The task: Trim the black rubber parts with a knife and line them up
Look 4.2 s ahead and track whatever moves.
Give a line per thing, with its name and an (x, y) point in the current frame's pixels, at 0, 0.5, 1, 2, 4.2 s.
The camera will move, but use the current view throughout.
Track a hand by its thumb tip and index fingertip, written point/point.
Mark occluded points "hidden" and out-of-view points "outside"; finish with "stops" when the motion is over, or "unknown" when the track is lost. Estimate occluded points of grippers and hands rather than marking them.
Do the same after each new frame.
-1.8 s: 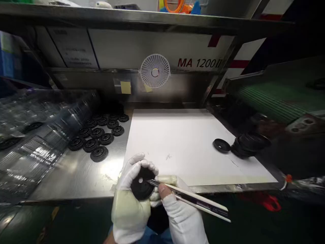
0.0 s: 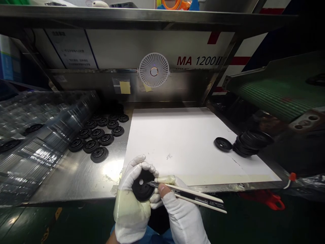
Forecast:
white utility knife: (188, 195) (191, 184) (190, 193) (190, 189) (171, 166)
black rubber disc: (143, 185) (149, 183) (149, 188) (149, 194) (77, 162)
black rubber disc: (223, 144) (223, 144) (223, 144) (223, 144) (162, 154)
left hand: (141, 167)/(142, 159) (156, 177)/(153, 167) (152, 184)/(148, 178) (159, 197)/(154, 189) (136, 155)/(139, 147)
right hand: (159, 184)/(158, 183) (175, 174)/(170, 172) (165, 185)/(166, 192) (176, 185)/(174, 197) (167, 165)/(160, 159)

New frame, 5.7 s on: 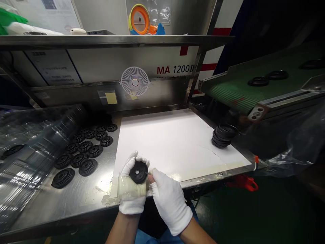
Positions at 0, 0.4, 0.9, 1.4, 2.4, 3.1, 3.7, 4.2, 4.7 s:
white utility knife: (151, 176) (152, 178) (148, 179) (146, 179) (147, 178) (143, 182) (142, 183) (144, 183) (147, 184)
right hand: (152, 176)/(152, 181) (154, 179)/(153, 185) (149, 181)/(150, 189) (148, 180)/(148, 186) (149, 181)/(148, 185) (146, 184)/(145, 190) (145, 185)/(144, 192) (147, 185)/(146, 191) (150, 186)/(149, 192)

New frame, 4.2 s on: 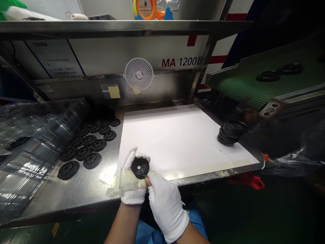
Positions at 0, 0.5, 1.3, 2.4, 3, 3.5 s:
left hand: (137, 154)/(135, 148) (138, 155)/(138, 149) (141, 154)/(143, 147) (139, 153)/(139, 148) stops
right hand: (151, 180)/(151, 186) (154, 181)/(153, 187) (154, 179)/(154, 185) (153, 181)/(151, 187) (153, 183)/(152, 189) (154, 183)/(155, 193)

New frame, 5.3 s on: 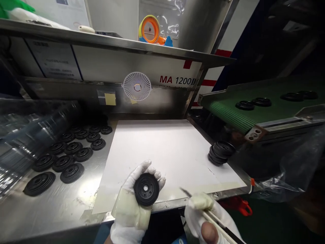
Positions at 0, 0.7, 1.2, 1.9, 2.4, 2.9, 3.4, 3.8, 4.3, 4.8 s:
white utility knife: (213, 220) (184, 212) (183, 214) (182, 212) (180, 210) (181, 212) (184, 200) (180, 199) (181, 201) (174, 189)
black rubber disc: (146, 189) (139, 200) (139, 200) (138, 200) (138, 200) (139, 199) (140, 194) (141, 198) (142, 200) (145, 212)
left hand: (145, 169)/(147, 162) (134, 176)/(140, 168) (134, 176)/(140, 169) (134, 175)/(140, 170) (133, 174)/(139, 169) (135, 174)/(140, 171) (141, 183)/(146, 174) (146, 193)/(148, 188) (149, 193)/(151, 191) (152, 206)/(161, 204)
right hand: (198, 217)/(184, 206) (154, 197)/(152, 198) (153, 199)/(152, 200) (152, 198)/(150, 200) (152, 195)/(150, 198) (152, 196)/(151, 198) (164, 188)/(161, 188) (162, 192)/(162, 193) (159, 197)/(159, 197) (159, 188)/(159, 201)

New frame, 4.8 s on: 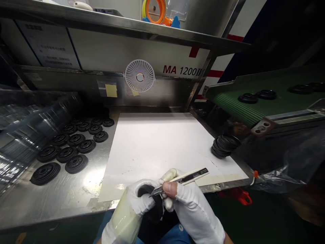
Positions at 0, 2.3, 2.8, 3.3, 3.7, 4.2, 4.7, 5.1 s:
white utility knife: (181, 181) hidden (176, 170) (141, 147) (146, 145) (159, 152) (145, 159) (141, 160)
black rubber disc: (151, 201) hidden hidden (77, 139) stops
black rubber disc: (227, 142) hidden (164, 180) (133, 160) (127, 164) (147, 149) (134, 152) (130, 153)
left hand: (159, 197)/(166, 194) (71, 170)/(72, 153) (103, 141)/(101, 134) (130, 139)/(139, 138) (128, 149)/(132, 145) (146, 133)/(147, 132) (129, 138)/(129, 135) (127, 139)/(126, 135)

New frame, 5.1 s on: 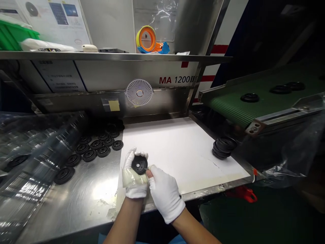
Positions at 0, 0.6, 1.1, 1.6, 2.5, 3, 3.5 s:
white utility knife: (149, 170) (149, 174) (150, 174) (150, 175) (151, 176) (149, 177) (149, 179)
left hand: (135, 153)/(134, 149) (137, 153)/(136, 151) (138, 154)/(138, 151) (137, 157)/(138, 152) (138, 159)/(142, 152) (138, 159)/(142, 151) (138, 160)/(140, 152)
right hand: (150, 172)/(150, 175) (149, 175)/(149, 180) (150, 176)/(151, 180) (151, 176)/(151, 180) (152, 177)/(151, 181) (150, 178)/(149, 182) (150, 179)/(150, 185)

